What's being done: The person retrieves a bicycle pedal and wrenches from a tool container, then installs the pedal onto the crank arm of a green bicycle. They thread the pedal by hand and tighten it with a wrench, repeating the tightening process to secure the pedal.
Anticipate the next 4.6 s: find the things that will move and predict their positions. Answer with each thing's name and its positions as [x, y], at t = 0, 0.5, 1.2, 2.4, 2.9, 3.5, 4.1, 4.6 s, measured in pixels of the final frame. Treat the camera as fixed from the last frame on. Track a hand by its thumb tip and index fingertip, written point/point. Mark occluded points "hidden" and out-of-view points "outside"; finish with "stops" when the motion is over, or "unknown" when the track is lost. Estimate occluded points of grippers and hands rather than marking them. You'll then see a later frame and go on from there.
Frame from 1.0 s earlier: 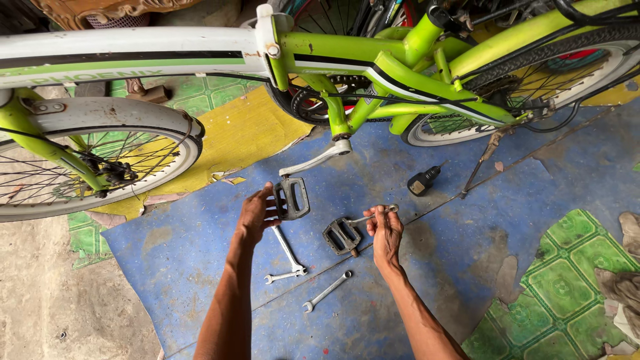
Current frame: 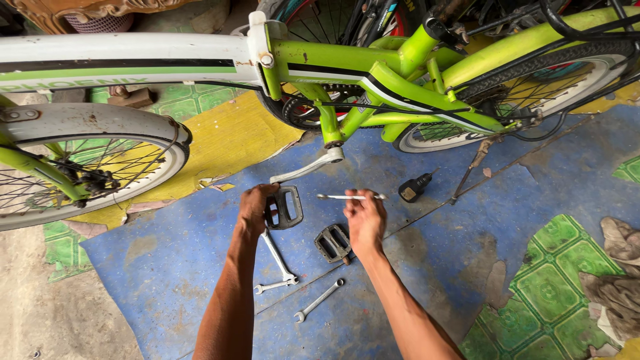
silver combination wrench: [350, 197] [313, 183] [298, 178] [354, 200] [353, 212] [349, 229] [350, 255] [357, 269]
left hand: [274, 186]/[276, 187] [281, 198]/[274, 176] [282, 198]/[277, 174] [269, 192]/[284, 197] [253, 192]/[259, 199] [260, 202]/[264, 206] [283, 198]/[287, 206] [272, 183]/[263, 193]
right hand: [371, 193]/[361, 195] [334, 175]/[325, 178] [304, 175]/[300, 177] [363, 192]/[355, 198] [360, 203]/[352, 209] [352, 218]/[348, 222] [347, 238]/[345, 245] [347, 239]/[358, 238]

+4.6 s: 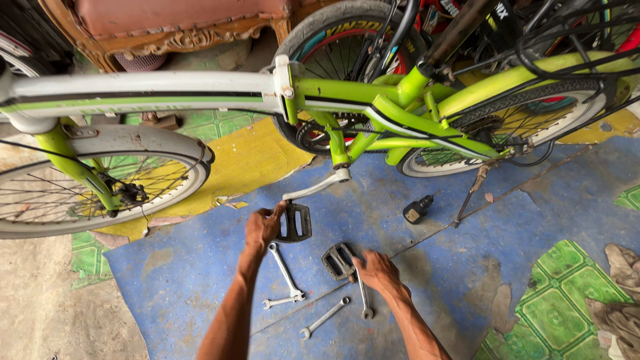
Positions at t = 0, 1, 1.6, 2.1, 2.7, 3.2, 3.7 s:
dirty brown rag: [618, 322] [618, 322] [626, 321] [582, 286] [429, 287] [403, 269] [403, 269]
left hand: [284, 202]/[275, 212] [343, 217]/[348, 220] [394, 260]/[388, 264] [454, 295]/[443, 286] [438, 302]/[426, 285] [321, 215]/[311, 197] [231, 103]/[198, 104]
right hand: [353, 259]/[364, 259] [371, 204]/[371, 191] outside [577, 272]/[599, 270] [434, 289]/[445, 277] [398, 274]/[401, 254] [417, 214]/[420, 210]

